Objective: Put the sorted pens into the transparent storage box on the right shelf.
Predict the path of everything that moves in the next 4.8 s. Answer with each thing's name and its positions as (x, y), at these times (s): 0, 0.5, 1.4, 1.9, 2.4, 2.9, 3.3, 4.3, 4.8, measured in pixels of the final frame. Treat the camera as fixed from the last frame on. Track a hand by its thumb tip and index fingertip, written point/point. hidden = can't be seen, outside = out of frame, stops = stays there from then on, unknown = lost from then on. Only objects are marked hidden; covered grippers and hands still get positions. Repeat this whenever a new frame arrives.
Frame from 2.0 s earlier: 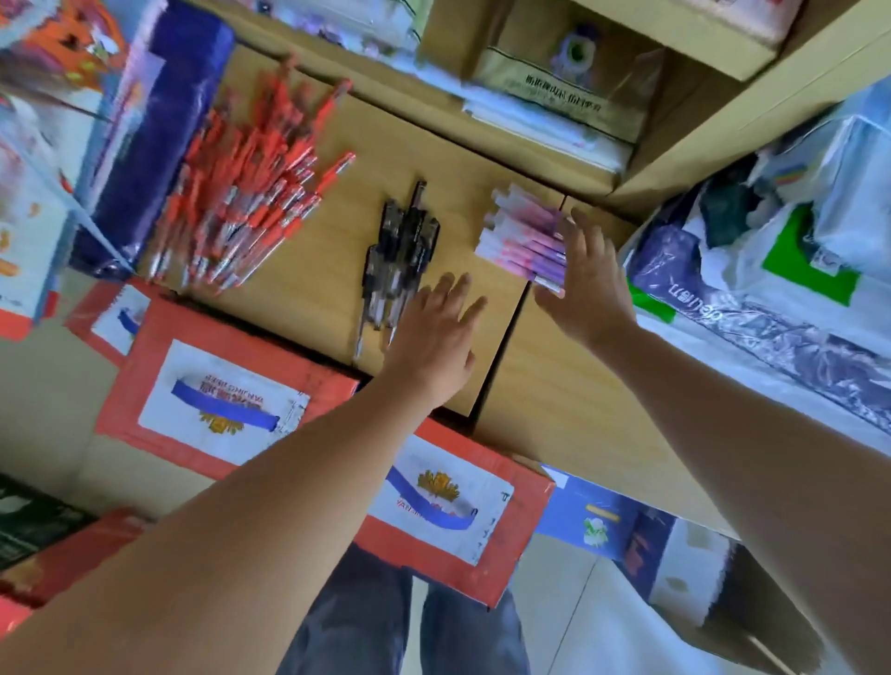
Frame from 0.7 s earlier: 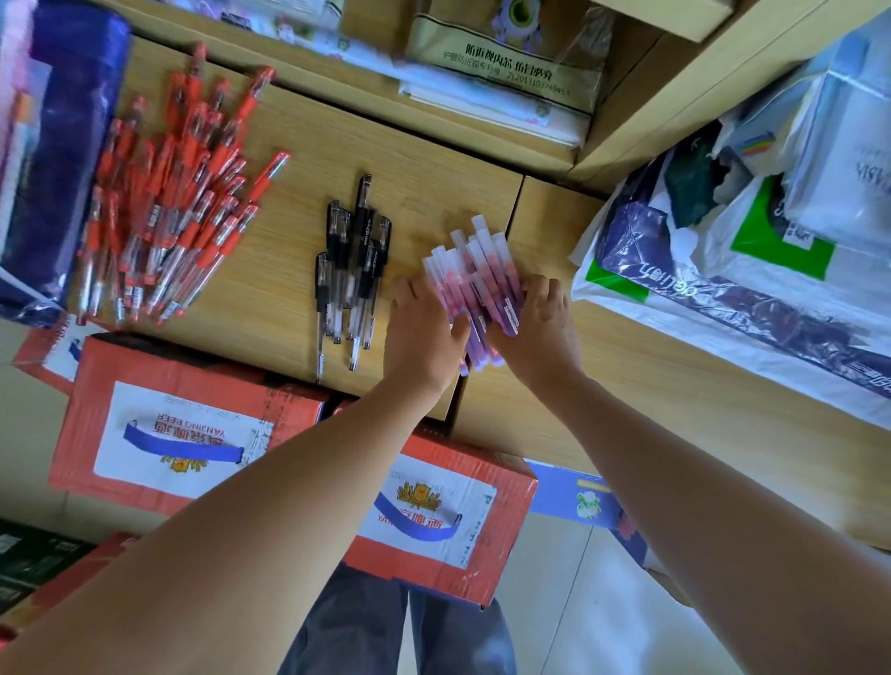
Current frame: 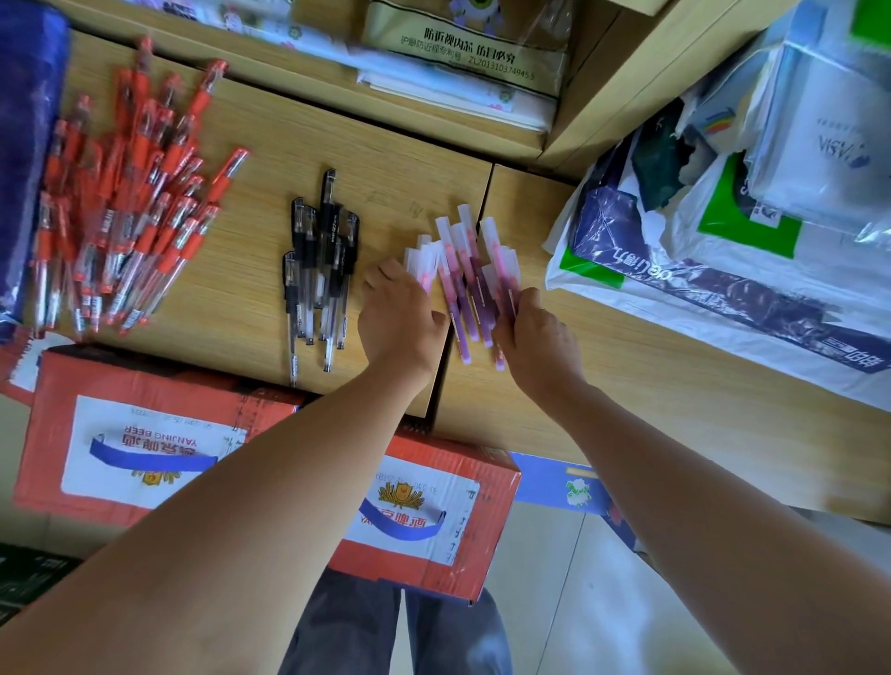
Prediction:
bunch of pink pens: (420, 278) (408, 281) (559, 443) outside outside outside outside outside outside
bunch of pink pens: (507, 295) (529, 301) (660, 604) outside outside outside outside outside outside
left hand: (428, 306)/(392, 271) (412, 286)/(383, 269) (619, 469)/(590, 419) outside outside outside outside outside outside
right hand: (503, 313)/(517, 312) (521, 327)/(526, 338) (662, 646)/(647, 628) outside outside outside outside outside outside

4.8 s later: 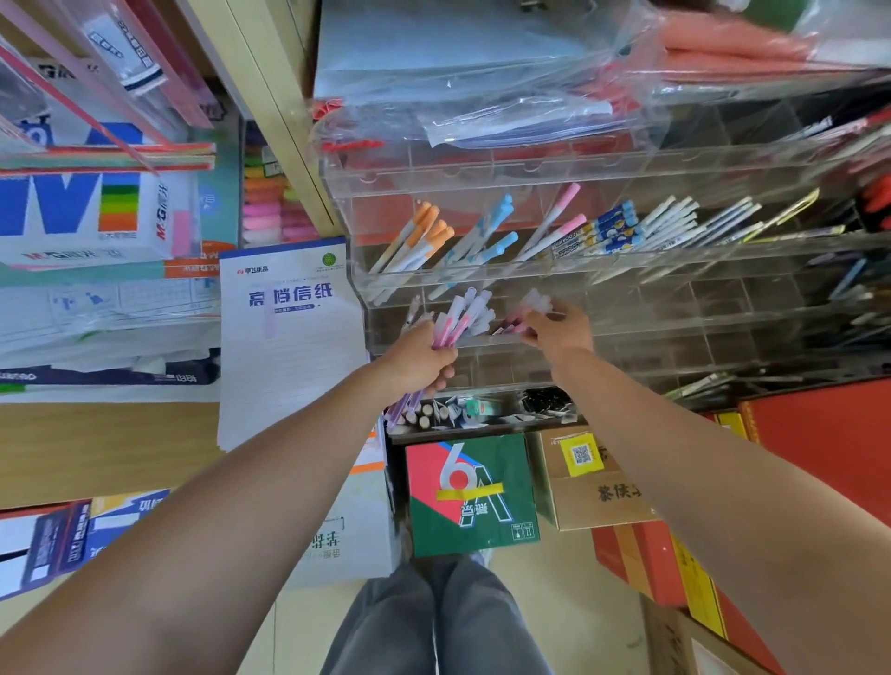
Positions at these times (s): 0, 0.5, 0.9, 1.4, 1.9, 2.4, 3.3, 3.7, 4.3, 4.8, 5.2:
bunch of pink pens: (439, 348) (475, 371) (508, 360) (555, 296) (522, 307) (511, 308) hidden hidden hidden hidden hidden
left hand: (453, 349)/(451, 345) (499, 379)/(496, 388) (514, 386)/(500, 390) (481, 377)/(469, 324) (473, 376)/(470, 322) (420, 369)/(430, 350) outside outside outside outside outside
right hand: (526, 313)/(538, 303) (487, 348)/(501, 346) (522, 341)/(526, 347) (577, 283)/(573, 288) (534, 313)/(546, 291) (492, 334)/(487, 318) outside outside outside outside outside

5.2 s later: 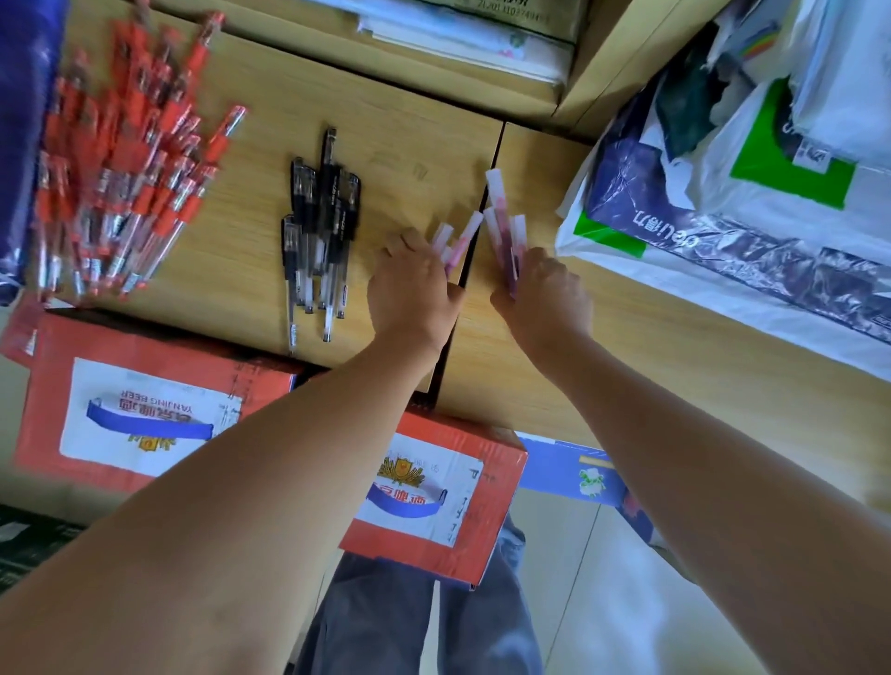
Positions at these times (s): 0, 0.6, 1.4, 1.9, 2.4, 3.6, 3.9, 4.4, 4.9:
small bunch of pink pens: (447, 262) (461, 302) outside hidden hidden outside outside outside outside
small bunch of pink pens: (507, 250) (552, 331) outside hidden hidden outside outside outside outside
left hand: (449, 276)/(411, 242) (482, 279)/(476, 290) outside unknown
right hand: (501, 283)/(530, 265) (543, 345)/(542, 347) outside unknown

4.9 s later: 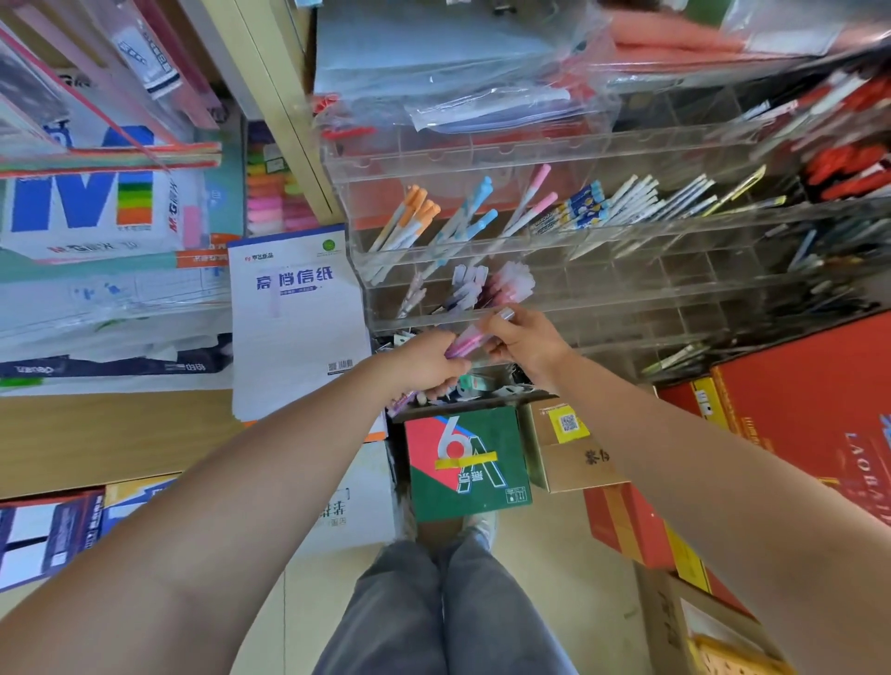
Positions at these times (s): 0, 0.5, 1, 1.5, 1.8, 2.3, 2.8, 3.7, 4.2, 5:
small bunch of pink pens: (457, 351) (497, 326) (531, 266) (543, 263) (522, 273) (507, 283) (506, 283) hidden hidden hidden
left hand: (465, 362)/(458, 369) (494, 345)/(487, 347) (471, 331)/(457, 291) (472, 336)/(461, 288) (469, 336)/(473, 278) (465, 337)/(475, 281) (444, 330)/(452, 293) outside outside outside
right hand: (481, 327)/(480, 326) (508, 307)/(512, 303) (544, 253)/(548, 249) (566, 243)/(573, 251) (531, 252)/(537, 256) (518, 285)/(515, 281) (503, 298)/(499, 281) outside outside outside

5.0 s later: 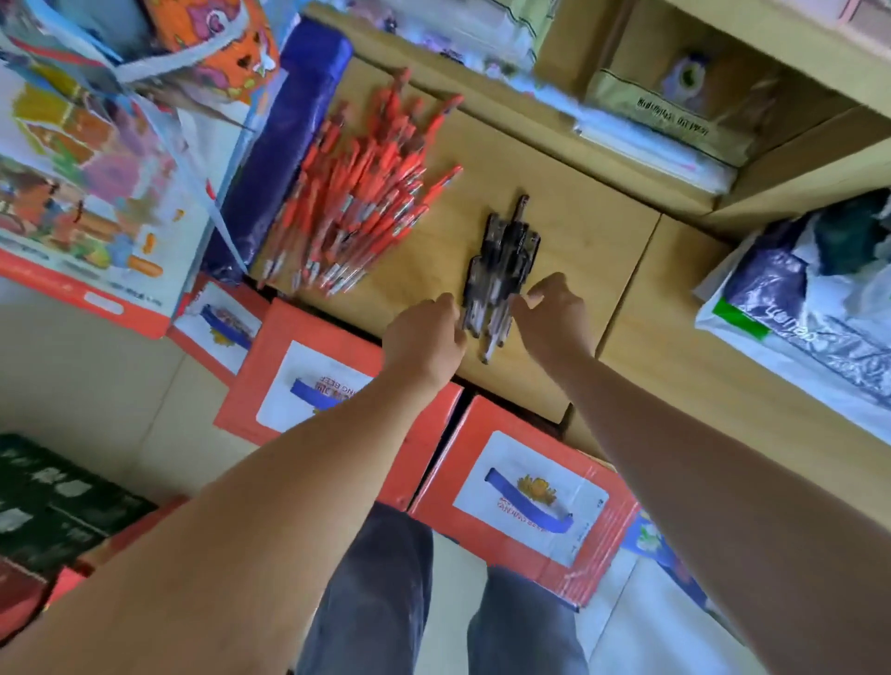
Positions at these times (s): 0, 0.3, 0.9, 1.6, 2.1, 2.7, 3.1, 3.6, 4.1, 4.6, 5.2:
bunch of black pens: (489, 269) (489, 269) (488, 258) (490, 260) (630, 298) outside hidden outside outside outside outside
bunch of black pens: (514, 280) (518, 287) (533, 291) (578, 302) (737, 377) outside hidden outside outside outside outside
left hand: (457, 321)/(448, 313) (460, 319)/(452, 300) (500, 278)/(461, 244) (488, 263)/(474, 255) (643, 318)/(627, 322) outside unknown
right hand: (516, 291)/(536, 289) (509, 296)/(535, 291) (516, 292)/(559, 289) (566, 297)/(571, 301) (716, 344)/(712, 375) unknown

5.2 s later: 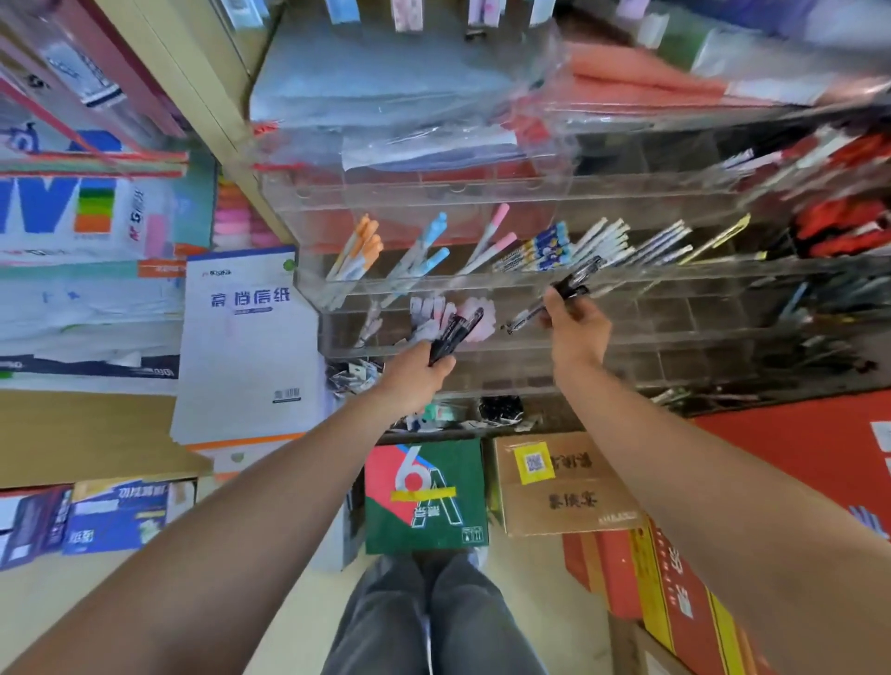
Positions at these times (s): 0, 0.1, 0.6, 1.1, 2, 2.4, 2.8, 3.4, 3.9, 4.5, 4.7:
bunch of black pens: (441, 351) (443, 350) (450, 347) (483, 374) (590, 304) (556, 310) (548, 314) (527, 323) (527, 323) hidden hidden
bunch of black pens: (555, 294) (547, 301) (525, 320) (525, 320) (525, 320) (525, 320) (525, 320) (525, 320) (525, 320) hidden hidden
left hand: (452, 356)/(441, 368) (452, 355)/(443, 367) (459, 356)/(448, 363) (487, 394)/(481, 390) (509, 366)/(499, 321) (497, 368)/(497, 317) (496, 363)/(496, 315) (486, 370)/(492, 318) (238, 439)/(260, 422) outside outside
right hand: (546, 289)/(548, 299) (534, 300)/(537, 310) (541, 307)/(567, 309) (488, 354)/(509, 358) (618, 274)/(633, 282) (569, 291)/(578, 290) (551, 303)/(561, 299) (536, 349)/(540, 304) (317, 394)/(305, 387) outside outside

